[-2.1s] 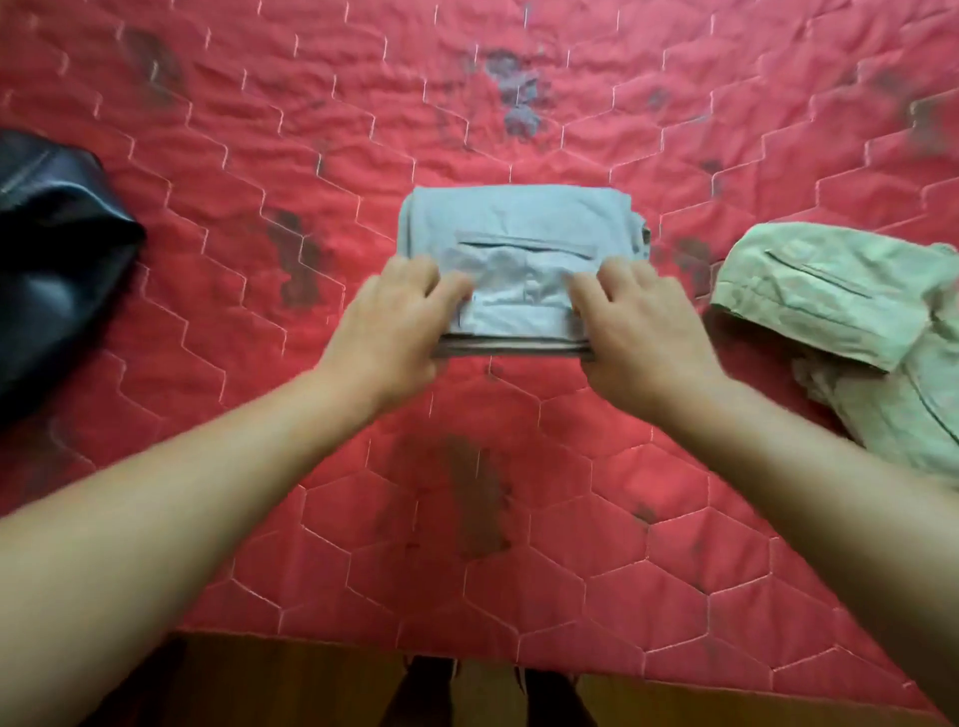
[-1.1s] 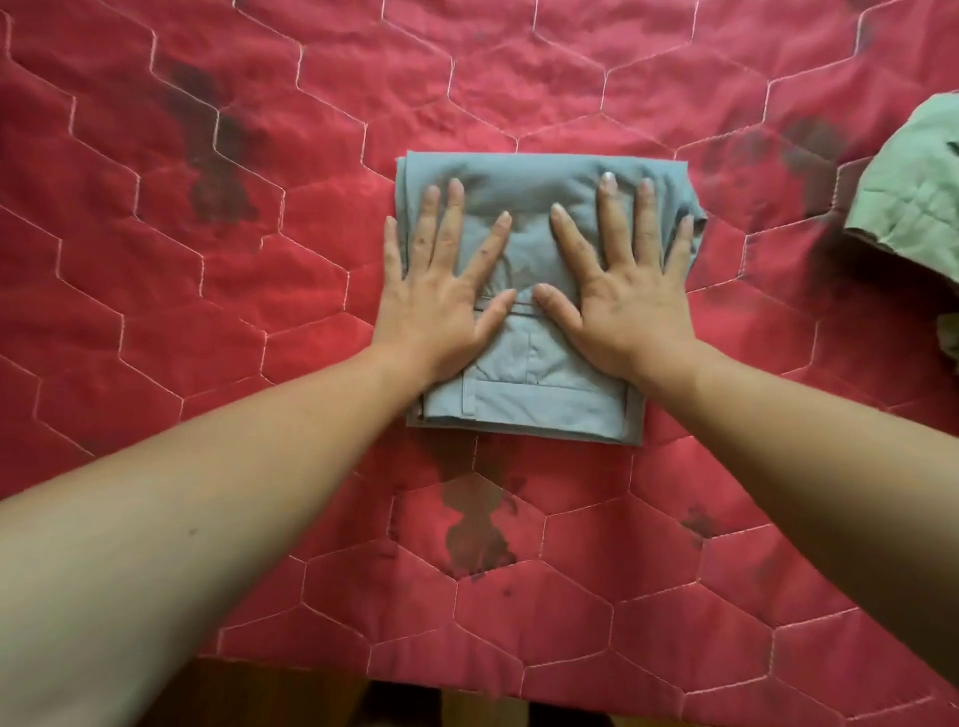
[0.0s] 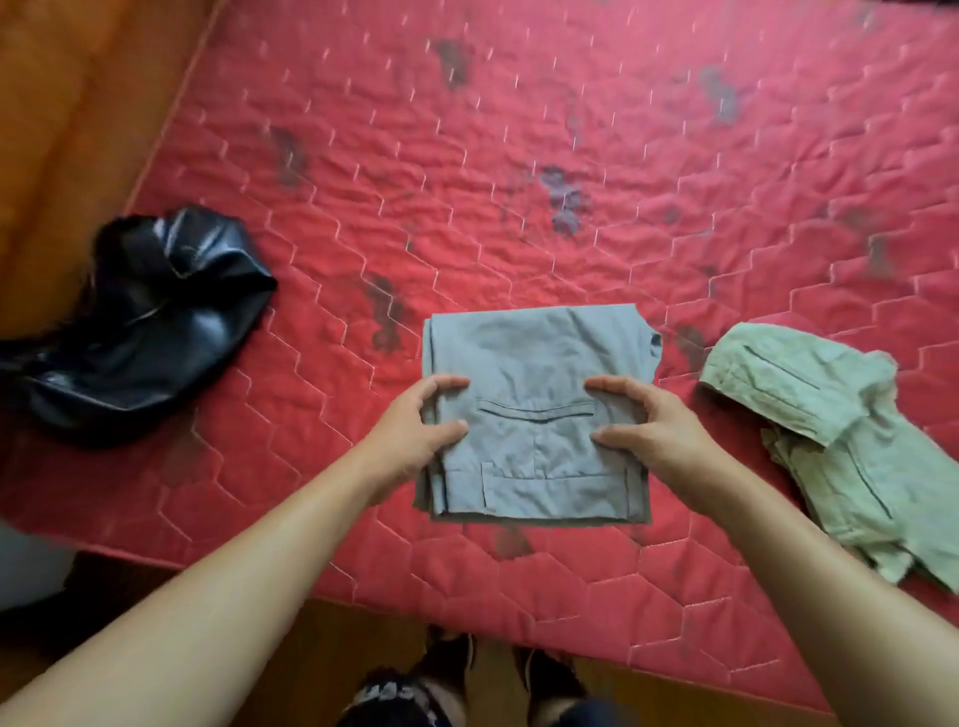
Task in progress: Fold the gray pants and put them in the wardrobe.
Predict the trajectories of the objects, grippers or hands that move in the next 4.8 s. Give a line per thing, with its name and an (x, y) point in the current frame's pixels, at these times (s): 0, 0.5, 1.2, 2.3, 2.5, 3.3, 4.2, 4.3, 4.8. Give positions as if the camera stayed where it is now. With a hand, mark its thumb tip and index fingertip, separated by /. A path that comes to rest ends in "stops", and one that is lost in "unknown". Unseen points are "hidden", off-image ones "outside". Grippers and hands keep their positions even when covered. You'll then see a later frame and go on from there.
gray pants: (536, 412) (273, 589) hidden hidden hidden hidden hidden hidden hidden
left hand: (462, 430)/(471, 387) outside unknown
right hand: (593, 439)/(585, 385) (453, 606)/(353, 437) unknown

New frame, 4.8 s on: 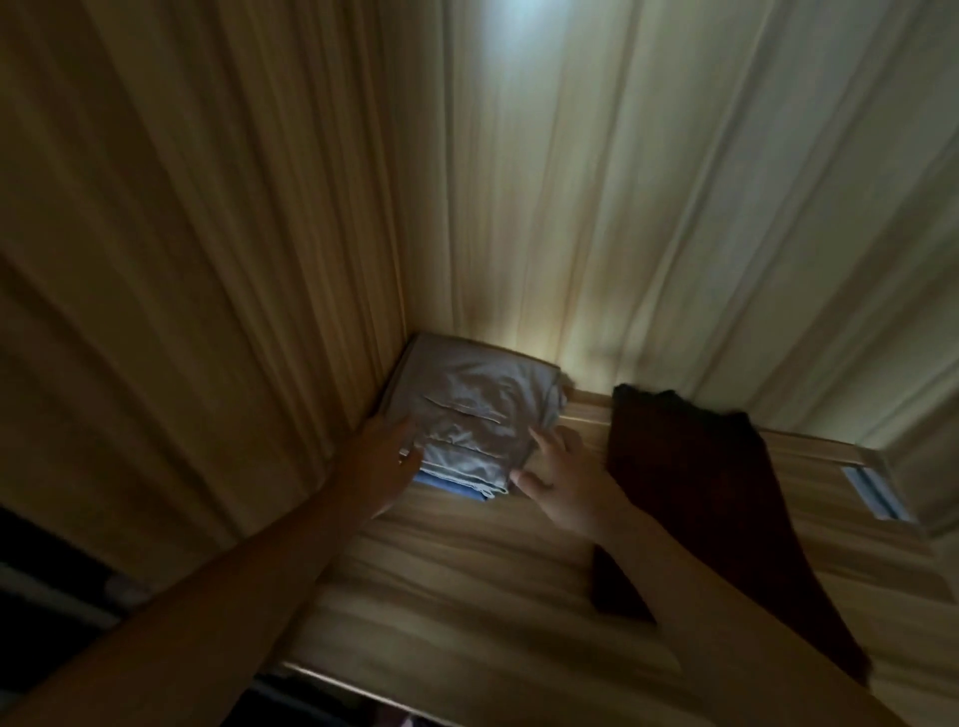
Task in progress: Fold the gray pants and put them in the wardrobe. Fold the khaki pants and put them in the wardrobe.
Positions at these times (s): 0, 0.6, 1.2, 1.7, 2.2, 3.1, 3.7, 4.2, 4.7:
left hand: (418, 449)/(415, 423) outside/(300, 665) outside unknown
right hand: (510, 471)/(528, 426) (465, 724)/(502, 619) outside unknown

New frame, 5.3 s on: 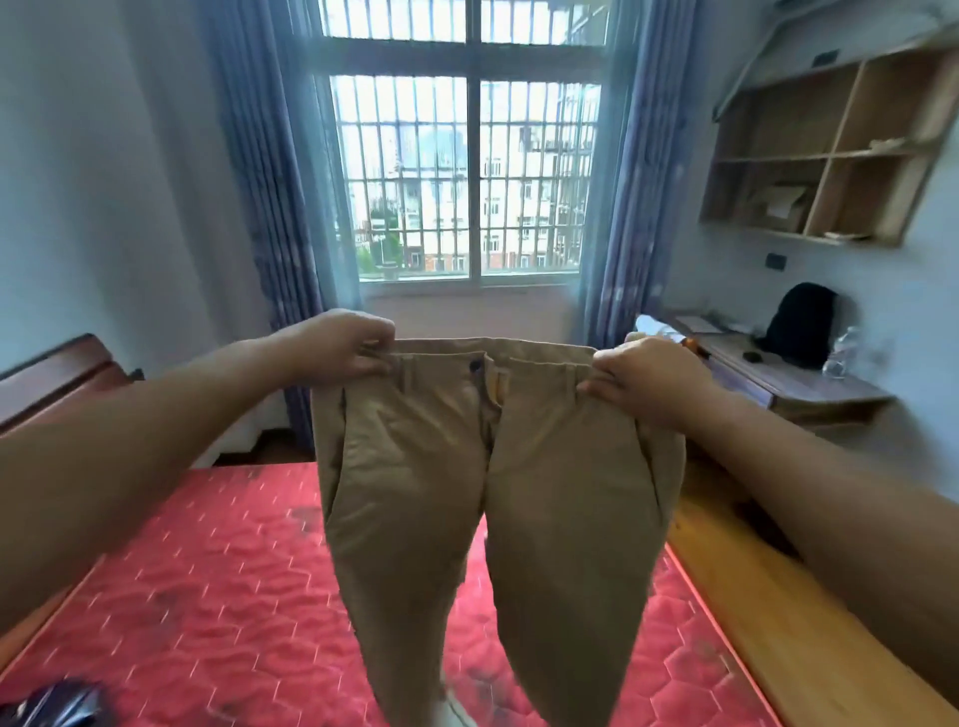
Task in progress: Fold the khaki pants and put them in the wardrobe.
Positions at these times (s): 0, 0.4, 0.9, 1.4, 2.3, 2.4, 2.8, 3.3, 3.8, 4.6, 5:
khaki pants: (494, 502) (450, 470) (426, 519) (436, 542) (413, 543) (409, 545) (411, 552) (373, 537) (330, 536) (380, 528) (445, 514)
left hand: (389, 371)/(374, 365) (344, 316)/(322, 317) (410, 348)/(422, 351) (378, 398)/(403, 344) (306, 374)/(328, 338) (293, 375)/(318, 332) (369, 390)/(380, 382) (327, 314)/(344, 319) (276, 324)/(284, 328) (370, 310)/(376, 310) (447, 321)/(443, 310)
right hand: (579, 380)/(619, 384) (540, 317)/(560, 332) (442, 352)/(427, 353) (469, 363)/(466, 354) (466, 435)/(459, 413) (456, 417)/(450, 402) (432, 412)/(423, 404) (502, 528)/(501, 535) (429, 528)/(411, 515) (430, 462)/(428, 430) (486, 327)/(475, 332)

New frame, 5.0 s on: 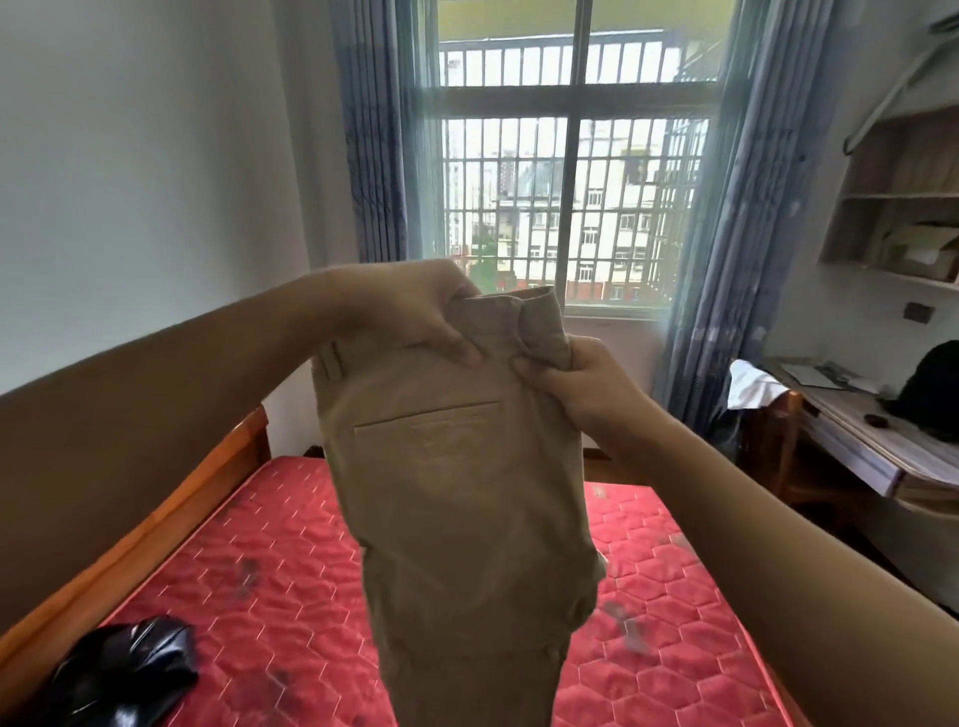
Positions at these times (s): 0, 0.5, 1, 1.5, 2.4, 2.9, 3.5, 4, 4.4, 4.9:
khaki pants: (472, 532) (569, 539) (552, 590) (480, 705) (470, 683) (470, 683) outside outside outside outside
left hand: (483, 354)/(483, 344) (467, 387)/(469, 359) (479, 403)/(492, 374) (428, 542)/(433, 524) (429, 530)/(429, 511) outside outside outside outside outside
right hand: (520, 362)/(511, 366) (628, 375)/(618, 362) (671, 402)/(647, 389) (550, 539)/(562, 552) (502, 534)/(507, 522) outside outside outside outside outside

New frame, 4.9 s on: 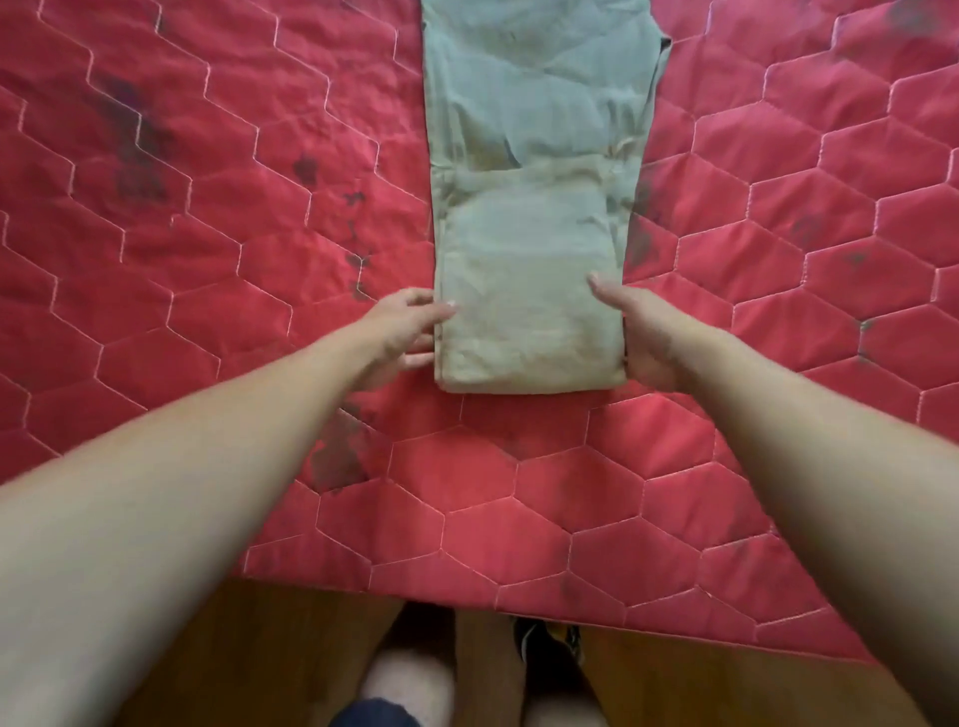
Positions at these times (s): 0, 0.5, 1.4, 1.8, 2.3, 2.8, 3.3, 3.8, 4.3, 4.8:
khaki pants: (532, 180) (533, 227) (533, 249) (532, 247) (529, 181) (531, 215) (531, 239) (531, 239) (531, 239) (537, 228)
left hand: (462, 311)/(458, 304) (478, 451)/(475, 405) (457, 439)/(448, 446) (458, 323)/(457, 315) (458, 138)/(444, 118) (467, 415)/(475, 407) (459, 316)/(432, 282) (499, 242)/(486, 181) (498, 225)/(486, 176) (474, 352)/(466, 325)
right hand: (581, 281)/(558, 303) (572, 404)/(561, 389) (584, 433)/(575, 433) (567, 332)/(565, 326) (599, 146)/(612, 142) (586, 406)/(571, 399) (604, 321)/(616, 290) (550, 232)/(571, 171) (549, 220)/(569, 169) (578, 356)/(577, 347)

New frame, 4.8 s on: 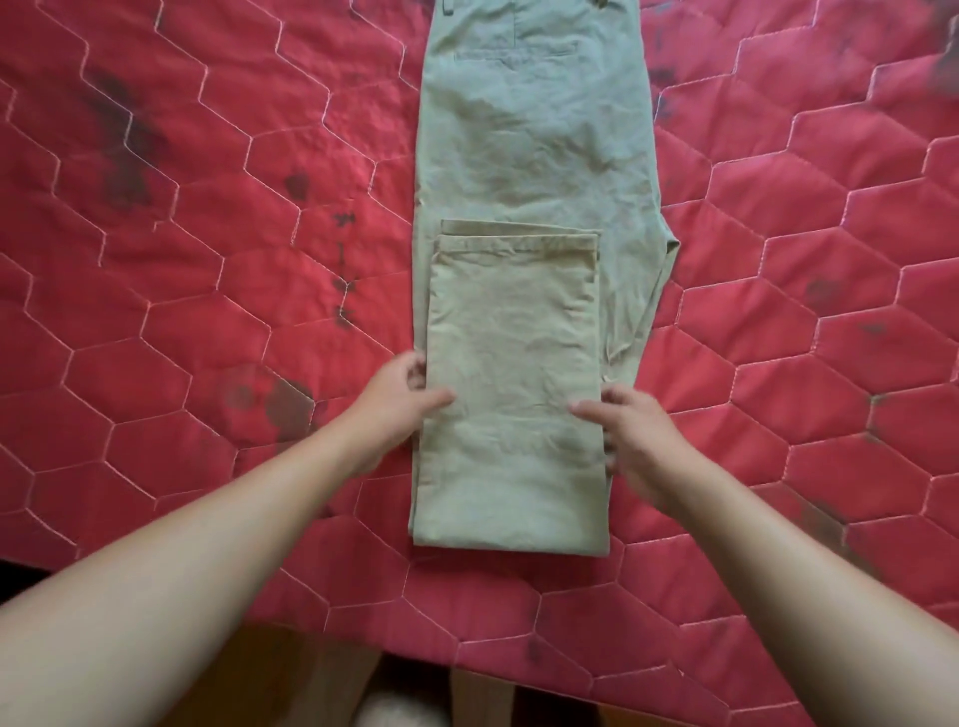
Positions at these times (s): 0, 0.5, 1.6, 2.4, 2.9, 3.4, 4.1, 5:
khaki pants: (536, 262) (530, 286) (533, 241) (529, 314) (529, 314) (529, 314) (530, 305) (532, 293)
left hand: (455, 394)/(450, 364) (443, 473)/(456, 463) (453, 401)/(461, 394) (472, 503)/(464, 428) (489, 349)/(481, 284) (467, 183)/(459, 97) (438, 90)/(431, 26) (487, 477)/(488, 414)
right hand: (564, 408)/(565, 397) (559, 493)/(549, 489) (552, 415)/(545, 406) (546, 496)/(550, 425) (518, 348)/(533, 286) (551, 190)/(565, 121) (584, 94)/(595, 48) (525, 472)/(537, 410)

